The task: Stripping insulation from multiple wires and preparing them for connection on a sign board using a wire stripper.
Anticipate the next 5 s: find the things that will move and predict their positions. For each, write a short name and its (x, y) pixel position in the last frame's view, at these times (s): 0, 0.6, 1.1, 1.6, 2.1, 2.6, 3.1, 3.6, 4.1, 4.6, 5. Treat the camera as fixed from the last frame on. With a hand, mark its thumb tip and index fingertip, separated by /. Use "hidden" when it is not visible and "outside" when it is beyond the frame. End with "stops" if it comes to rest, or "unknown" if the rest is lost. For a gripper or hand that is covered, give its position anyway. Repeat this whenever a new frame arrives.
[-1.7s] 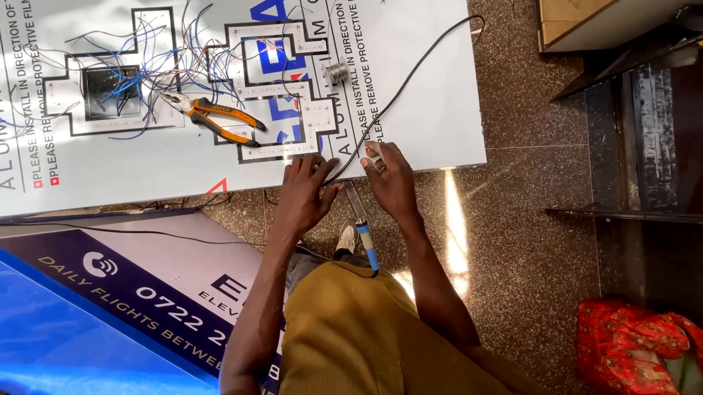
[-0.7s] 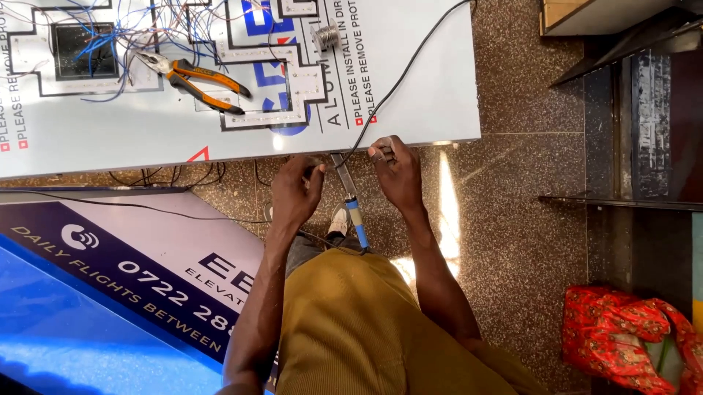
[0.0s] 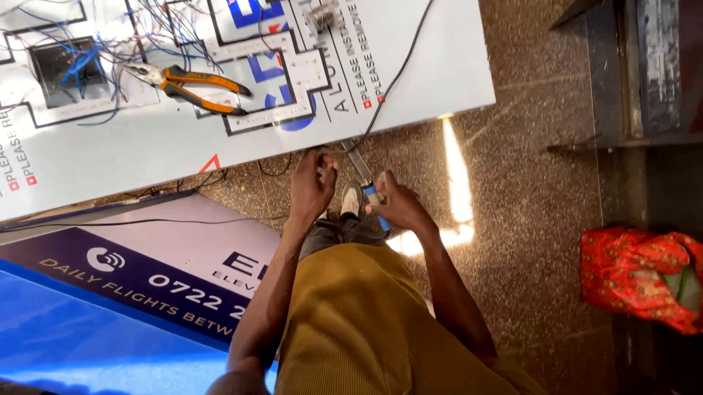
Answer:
blue-handled soldering iron: (369, 191) (327, 167) (249, 153) (232, 127) (244, 125) (327, 160) (353, 195) (376, 230) (377, 231) (377, 198) (376, 193)
left hand: (332, 163)/(330, 157) (307, 185)/(313, 176) (266, 170)/(268, 160) (256, 136)/(238, 138) (268, 138)/(256, 137) (328, 168)/(344, 164) (351, 202)/(365, 194) (369, 233)/(382, 238) (371, 237)/(383, 235) (371, 199)/(381, 196) (372, 195)/(380, 191)
right hand: (372, 206)/(380, 190) (334, 197)/(353, 194) (289, 151)/(287, 150) (262, 156)/(257, 141) (286, 142)/(283, 131) (354, 164)/(350, 166) (376, 171)/(369, 169) (415, 177)/(408, 174) (408, 186)/(402, 183) (406, 187)/(399, 184) (400, 184)/(394, 181)

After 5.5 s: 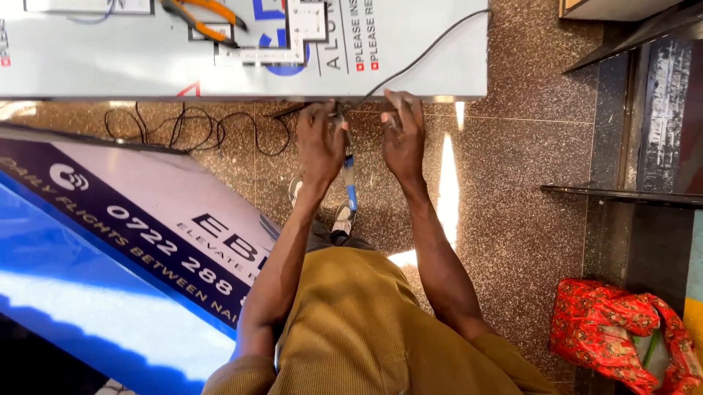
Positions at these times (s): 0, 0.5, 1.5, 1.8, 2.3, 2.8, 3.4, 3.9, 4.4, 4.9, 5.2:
orange and black pliers: (196, 11) (196, 11) (196, 11) (196, 11) (196, 11) (196, 11) (199, 8) outside outside (177, 18) (169, 18)
black power cable: (417, 60) (406, 59) (352, 110) (340, 109) (335, 110) (296, 112) hidden hidden hidden hidden hidden
short blue wire: (101, 19) (101, 19) (101, 19) (101, 19) (101, 19) (101, 19) (101, 19) (101, 16) (114, 3) outside (49, 7)
left hand: (338, 124)/(334, 104) (328, 96)/(324, 100) (306, 120)/(311, 110) (309, 122)/(307, 112) (315, 126)/(303, 110) (276, 133)/(279, 114) (79, 30)/(74, 14) (90, 24)/(93, 29) (106, 5)/(113, 8) outside outside
right hand: (389, 115)/(386, 91) (392, 76)/(406, 55) (370, 121)/(369, 111) (356, 123)/(350, 114) (354, 125)/(344, 114) (309, 94)/(302, 83) (188, 27)/outside outside outside (132, 31)/outside (118, 29)/outside

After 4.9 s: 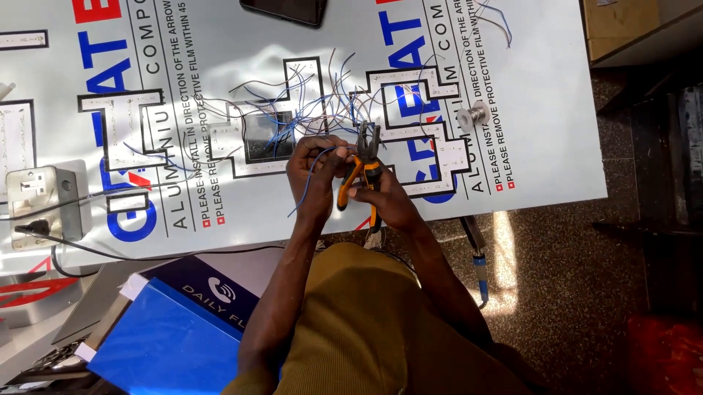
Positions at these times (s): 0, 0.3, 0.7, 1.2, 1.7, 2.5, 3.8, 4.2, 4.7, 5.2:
orange and black pliers: (368, 170) (367, 173) (365, 177) (352, 169) (387, 140) (364, 158) (343, 165) (417, 162) (421, 171) (498, 168)
short blue wire: (310, 176) (321, 198) (324, 206) (314, 161) (218, 109) (326, 153) (284, 136) (276, 179) (310, 186) (287, 199)
left hand: (342, 148)/(329, 147) (345, 154)/(331, 159) (348, 162)/(337, 163) (314, 152)/(336, 153) (235, 124)/(263, 126) (336, 146)/(343, 159) (283, 132)/(300, 137) (276, 157)/(286, 173) (309, 188)/(314, 187) (360, 153)/(372, 154)
right hand: (349, 192)/(348, 160) (344, 194)/(343, 160) (349, 193)/(346, 164) (333, 186)/(338, 173) (360, 141)/(380, 122) (342, 178)/(337, 135) (321, 167)/(326, 157) (391, 163)/(411, 141) (400, 175)/(408, 156) (475, 181)/(502, 139)

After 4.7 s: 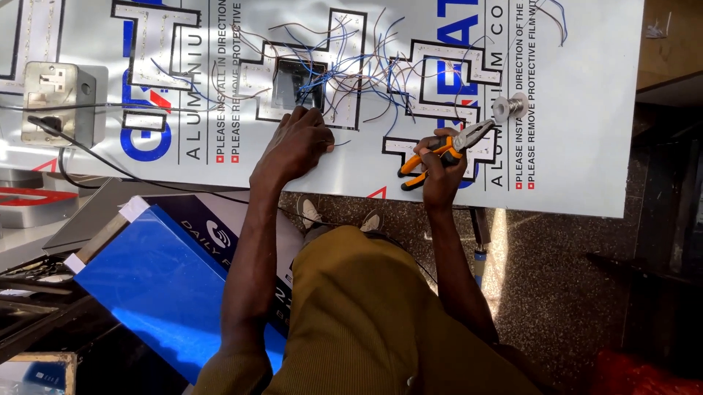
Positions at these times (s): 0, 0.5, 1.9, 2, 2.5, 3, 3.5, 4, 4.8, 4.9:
orange and black pliers: (445, 151) (522, 165) (407, 114) (413, 112) (401, 125) (365, 129) (418, 122) (392, 120) (366, 110) (358, 110)
short blue wire: (328, 145) (298, 150) stops
short blue wire: (394, 115) (403, 106) (382, 114) (388, 116) (386, 92) (344, 88) (315, 48) (372, 97) (334, 101) (324, 102)
left hand: (327, 147)/(332, 148) (385, 123)/(397, 126) (387, 124)/(392, 124) (392, 122)/(397, 123) (382, 92)/(392, 101) (340, 91)/(359, 88) (303, 47)/(326, 54) (382, 97)/(367, 126) (340, 112)/(328, 136) (332, 115)/(321, 136)
right hand: (423, 151)/(435, 134) (495, 174)/(532, 136) (379, 109)/(405, 89) (379, 108)/(411, 91) (373, 120)/(381, 115) (345, 116)/(343, 117) (409, 108)/(408, 95) (364, 124)/(363, 98) (345, 113)/(337, 83) (338, 115)/(330, 87)

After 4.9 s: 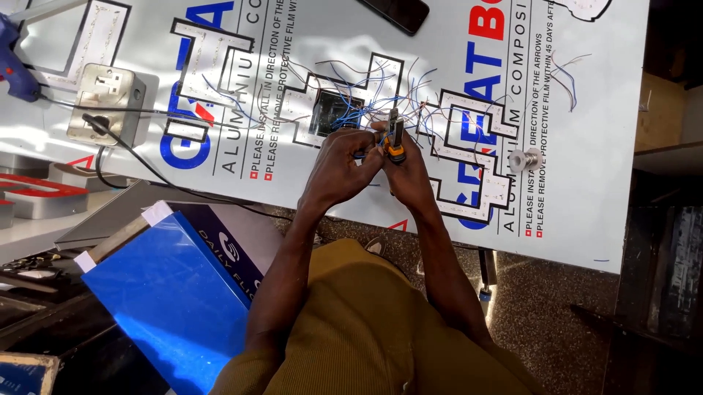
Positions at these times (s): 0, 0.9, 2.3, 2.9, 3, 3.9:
orange and black pliers: (394, 147) (389, 176) (480, 190) (466, 189) (462, 180) (437, 176)
short blue wire: (378, 139) (368, 158) (397, 168) stops
thin brown wire: hidden hidden hidden (416, 118) (421, 117) (440, 151)
left hand: (378, 150)/(365, 168) (388, 157)/(394, 154) (365, 180)/(356, 164) (415, 117)/(416, 116) (415, 117)/(416, 119) (440, 159)/(434, 156)
right hand: (375, 149)/(371, 123) (368, 180)/(368, 170) (460, 173)/(482, 162) (446, 182)/(440, 171) (440, 176)/(439, 160) (416, 167)/(418, 155)

